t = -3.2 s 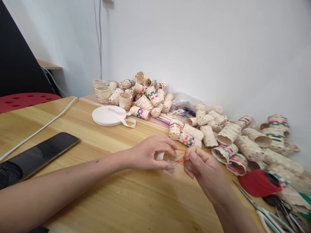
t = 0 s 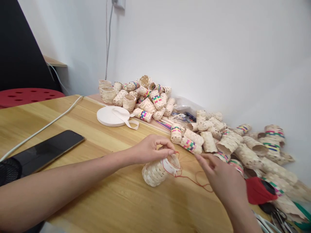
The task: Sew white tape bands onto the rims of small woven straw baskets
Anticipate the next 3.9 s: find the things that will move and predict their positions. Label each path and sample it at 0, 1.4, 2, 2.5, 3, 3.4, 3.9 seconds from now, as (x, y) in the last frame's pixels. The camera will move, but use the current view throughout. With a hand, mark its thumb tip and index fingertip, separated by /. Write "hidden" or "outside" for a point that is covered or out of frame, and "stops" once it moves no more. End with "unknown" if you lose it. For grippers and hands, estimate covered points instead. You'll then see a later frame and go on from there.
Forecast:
needle with red thread: (194, 178) (176, 163) (175, 166) (178, 158) (184, 163) (187, 164) (175, 169)
left hand: (174, 153)/(175, 155) (173, 150)/(173, 154) (176, 156)/(177, 159) (176, 149)/(175, 152) (174, 160)/(184, 150) (175, 157)/(184, 149) (170, 153)/(180, 150)
right hand: (197, 155)/(201, 159) (177, 161)/(174, 166) (177, 161)/(175, 165) (181, 158)/(178, 164) (187, 155)/(185, 159) (193, 152)/(190, 154) (174, 172)/(173, 171)

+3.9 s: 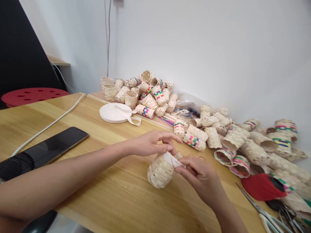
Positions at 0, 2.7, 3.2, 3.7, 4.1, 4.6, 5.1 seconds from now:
small woven straw basket with white tape rim: (164, 169) (169, 118) (152, 117) (158, 129) (158, 131) (162, 139) (164, 158)
needle with red thread: (177, 164) (174, 135) (181, 151) (188, 165) (175, 158) (179, 167) (172, 160)
left hand: (172, 148)/(182, 146) (170, 133)/(168, 135) (155, 127)/(151, 131) (157, 142)/(156, 145) (156, 143)/(156, 145) (162, 150)/(160, 153) (165, 156)/(168, 154)
right hand: (176, 167)/(175, 166) (172, 133)/(171, 134) unknown

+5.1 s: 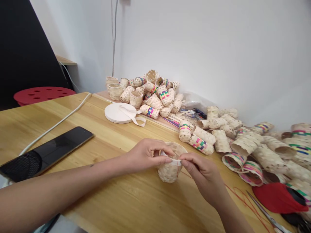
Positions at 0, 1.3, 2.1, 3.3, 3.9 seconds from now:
small woven straw basket with white tape rim: (171, 163) (171, 157) (171, 146) (172, 150) (171, 195)
needle with red thread: (180, 165) (177, 162) (176, 164) (175, 164) (201, 164)
left hand: (172, 161)/(175, 158) (170, 156)/(170, 160) (172, 164)/(174, 162) (172, 173)/(169, 172) (171, 190)/(170, 194)
right hand: (182, 161)/(177, 165) (181, 163)/(176, 164) (177, 166)/(173, 169) (177, 165)/(174, 168) (225, 132)/(227, 136)

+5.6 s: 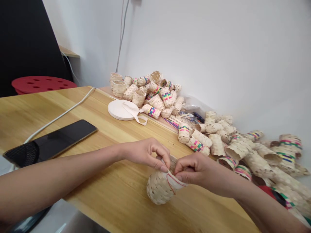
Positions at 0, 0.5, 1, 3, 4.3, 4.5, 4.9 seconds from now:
small woven straw basket with white tape rim: (164, 183) (166, 182) (166, 182) hidden (185, 155) (185, 156) (184, 162)
needle with red thread: (173, 181) (187, 169) (181, 175) hidden (195, 167) (194, 168) (195, 165)
left hand: (169, 173)/(167, 175) (170, 173)/(167, 175) (170, 173)/(168, 174) (207, 181)/(204, 174) (181, 170)/(177, 172) (182, 171)/(176, 173) (181, 170)/(180, 176)
right hand: (173, 177)/(177, 186) (232, 138)/(237, 144) (184, 163)/(191, 171) (192, 171)/(187, 174) (197, 170)/(188, 173) (196, 169)/(187, 174) (194, 172)/(187, 177)

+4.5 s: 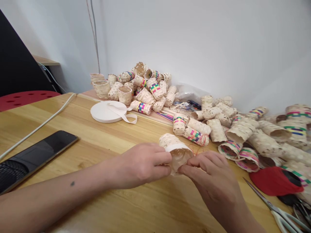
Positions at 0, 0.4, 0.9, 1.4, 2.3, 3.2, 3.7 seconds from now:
small woven straw basket with white tape rim: (175, 152) (175, 159) (170, 178) (164, 195) (165, 178) (149, 124) (155, 130)
needle with red thread: (187, 164) (189, 160) (179, 182) (174, 173) (174, 160) hidden hidden
left hand: (172, 171)/(167, 173) (171, 170)/(171, 176) (173, 185)/(173, 189) (170, 178)/(169, 181) (170, 169)/(167, 171) (152, 127)/(153, 131) (156, 133)/(157, 136)
right hand: (189, 166)/(179, 172) (188, 169)/(180, 176) (185, 176)/(182, 186) (176, 172)/(175, 182) (175, 160)/(170, 160) unknown

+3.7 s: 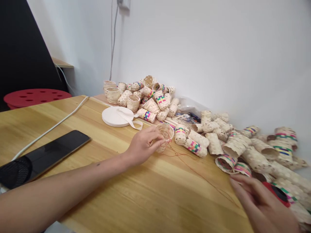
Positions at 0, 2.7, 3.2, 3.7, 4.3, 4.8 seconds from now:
small woven straw basket with white tape rim: (163, 138) (164, 136) (162, 134) (170, 154) (170, 160) (169, 155)
left hand: (164, 141)/(164, 144) (165, 144)/(165, 146) (163, 142)/(162, 145) (172, 157)/(174, 157) (171, 163)/(176, 161) (169, 154)/(173, 155)

